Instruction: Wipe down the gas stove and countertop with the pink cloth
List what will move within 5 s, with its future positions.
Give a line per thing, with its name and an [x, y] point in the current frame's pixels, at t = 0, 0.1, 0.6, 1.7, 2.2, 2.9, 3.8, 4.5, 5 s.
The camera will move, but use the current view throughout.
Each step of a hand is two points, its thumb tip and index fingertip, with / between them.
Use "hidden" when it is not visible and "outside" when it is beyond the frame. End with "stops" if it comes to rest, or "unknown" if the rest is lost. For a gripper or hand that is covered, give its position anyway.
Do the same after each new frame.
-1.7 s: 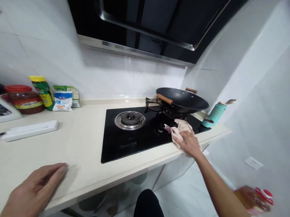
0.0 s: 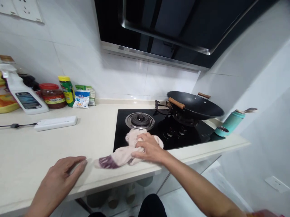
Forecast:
pink cloth with purple stripe: [131, 148] [129, 150] [186, 149] [160, 120] [156, 131] [137, 155] [209, 152] [106, 184] [189, 156]
right hand: [133, 153]/[136, 147] [134, 151]/[136, 145] [189, 146]/[188, 143] [159, 120]/[158, 117] [152, 130]/[153, 127] [134, 166]/[135, 156] [206, 152]/[203, 147] [100, 201]/[100, 195] [189, 163]/[189, 157]

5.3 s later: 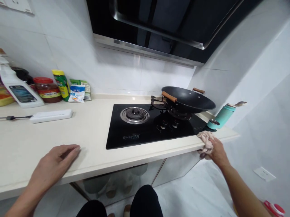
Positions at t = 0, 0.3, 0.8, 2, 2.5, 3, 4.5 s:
pink cloth with purple stripe: [206, 143] [204, 145] [136, 141] hidden [113, 106] [86, 119] [106, 110]
right hand: [201, 147]/[201, 138] [203, 149]/[202, 140] [135, 141]/[136, 124] unknown

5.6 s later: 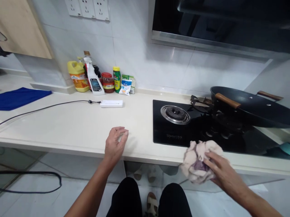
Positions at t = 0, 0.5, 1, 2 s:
pink cloth with purple stripe: [199, 161] [191, 159] [108, 150] [183, 162]
left hand: [126, 133]/[128, 132] [113, 155]/[118, 152] [119, 173]/[110, 154] [192, 166]/[196, 156]
right hand: [208, 170]/[202, 162] [197, 167]/[191, 159] [105, 157]/[106, 148] [214, 175]/[211, 167]

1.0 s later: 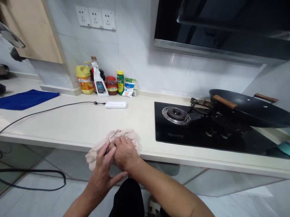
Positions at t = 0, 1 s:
pink cloth with purple stripe: [113, 146] [185, 160]
left hand: [124, 167]/[117, 148] [193, 162]/[197, 154]
right hand: [111, 153]/[112, 145] [213, 169]/[211, 162]

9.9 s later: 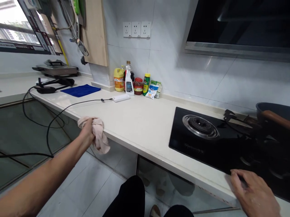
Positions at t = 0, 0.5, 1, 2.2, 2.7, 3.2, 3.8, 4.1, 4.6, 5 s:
pink cloth with purple stripe: hidden hidden outside outside [184, 200] [178, 183] [188, 145] [187, 133] [184, 150] [181, 146]
right hand: [233, 176]/[231, 175] [229, 196]/[223, 190] outside/[209, 209] [198, 183]/[208, 187] [228, 208]/[220, 208] [255, 195]/[267, 209] [251, 133]/[251, 131] [248, 112]/[241, 114] [250, 181]/[237, 175] [194, 152]/[192, 142]

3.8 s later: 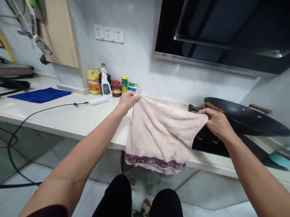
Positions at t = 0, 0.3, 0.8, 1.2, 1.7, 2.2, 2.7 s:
pink cloth with purple stripe: [161, 133] [160, 125] [159, 138] [158, 137] [148, 125] [174, 133] [151, 143]
left hand: [141, 97]/[136, 97] [144, 90]/[139, 89] [133, 127]/[131, 127] [153, 134]/[152, 129] [148, 126]/[144, 120] [182, 139]/[177, 129] [150, 152]/[152, 143]
right hand: [196, 116]/[197, 116] [195, 104]/[193, 106] [199, 148]/[194, 147] [168, 139]/[166, 133] [153, 128]/[154, 123] [183, 138]/[183, 131] [157, 155]/[161, 148]

